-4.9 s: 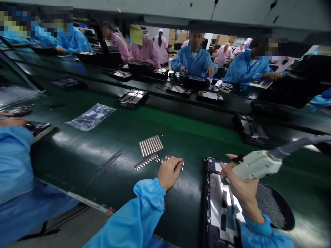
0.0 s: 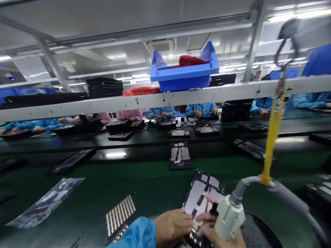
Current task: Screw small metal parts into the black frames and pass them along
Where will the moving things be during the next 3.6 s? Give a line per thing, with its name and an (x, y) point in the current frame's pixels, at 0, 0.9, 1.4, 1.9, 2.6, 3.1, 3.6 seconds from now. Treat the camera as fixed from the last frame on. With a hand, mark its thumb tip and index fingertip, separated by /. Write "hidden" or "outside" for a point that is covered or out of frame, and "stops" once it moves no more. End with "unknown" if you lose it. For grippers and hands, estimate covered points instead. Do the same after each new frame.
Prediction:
white electric screwdriver: (229, 217) hidden hidden (297, 208) (263, 196) (268, 199) hidden
black frame with silver panels: (203, 203) (192, 153) stops
black frame with silver panels: (180, 155) (178, 153) (180, 172) outside outside outside outside
left hand: (191, 241)/(194, 233) (169, 171)/(173, 159) (158, 179)/(165, 170) outside outside (176, 244)/outside (187, 231)/(187, 232)

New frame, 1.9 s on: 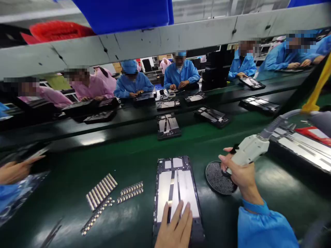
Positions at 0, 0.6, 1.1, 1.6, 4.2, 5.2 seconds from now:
white electric screwdriver: (249, 151) (226, 148) (229, 149) hidden (224, 142) (180, 155)
black frame with silver panels: (176, 198) (184, 196) (186, 199) stops
strip of small metal clips: (130, 192) (130, 192) (130, 192) (130, 192) hidden (140, 190)
left hand: (190, 230)/(193, 215) (200, 223)/(209, 220) (154, 201)/(154, 204) (166, 188)/(166, 189) unknown
right hand: (219, 154)/(225, 149) (207, 152)/(211, 148) (208, 153)/(213, 154) unknown

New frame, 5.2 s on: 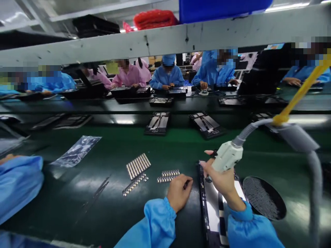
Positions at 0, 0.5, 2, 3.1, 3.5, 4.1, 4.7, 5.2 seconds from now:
white electric screwdriver: (227, 158) (219, 156) (224, 179) hidden (268, 170) (301, 168) (286, 164) (296, 185)
black frame with silver panels: (221, 204) (221, 204) (213, 157) (194, 125) stops
black frame with silver panels: (206, 125) (206, 125) (206, 125) (185, 118) (194, 156) (205, 202) (223, 204) (220, 207)
left hand: (191, 182)/(194, 183) (189, 179)/(192, 179) (209, 173)/(210, 167) (174, 119)/(174, 117) unknown
right hand: (202, 161)/(207, 153) (196, 161)/(201, 153) (202, 185)/(204, 183) unknown

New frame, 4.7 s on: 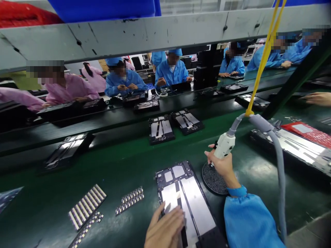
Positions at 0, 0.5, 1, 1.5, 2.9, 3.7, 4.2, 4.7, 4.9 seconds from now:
white electric screwdriver: (224, 146) (227, 165) (195, 170) (163, 175) hidden (224, 144) (223, 145) (232, 156) (175, 166)
left hand: (178, 225)/(185, 220) (155, 210)/(153, 214) (164, 198)/(164, 198) (166, 199)/(162, 191) (131, 202)/(128, 203) (141, 203)/(143, 198) (153, 208)/(156, 207) (161, 204)/(166, 203) (156, 200)/(161, 193)
right hand: (205, 151)/(209, 148) (207, 158)/(213, 151) unknown

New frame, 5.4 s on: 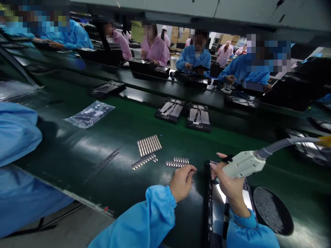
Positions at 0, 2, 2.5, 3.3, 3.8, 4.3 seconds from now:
white electric screwdriver: (243, 165) (250, 170) (314, 201) (306, 189) (291, 183) (271, 175)
black frame with silver panels: (198, 116) hidden (204, 175) (224, 201) (228, 206) (228, 206)
right hand: (212, 163)/(218, 154) (254, 147)/(245, 144) (276, 183)/(283, 174) (271, 177)/(279, 176) unknown

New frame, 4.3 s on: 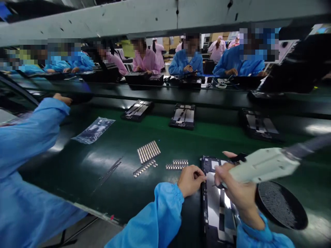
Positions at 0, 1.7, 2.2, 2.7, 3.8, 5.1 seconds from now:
white electric screwdriver: (261, 166) (327, 198) (328, 187) (310, 182) (236, 155) (283, 180)
black frame with silver panels: (223, 201) (223, 201) (223, 201) (223, 201) (223, 201) (235, 157)
left hand: (205, 178)/(205, 179) (167, 162)/(162, 155) (182, 166)/(175, 161) (184, 171)/(182, 170) (201, 181)/(205, 181) (215, 170)/(218, 163)
right hand: (217, 165)/(221, 159) (275, 179)/(285, 195) (279, 175)/(288, 172) (269, 172)/(276, 170) (208, 157)/(214, 149) (245, 174)/(243, 172)

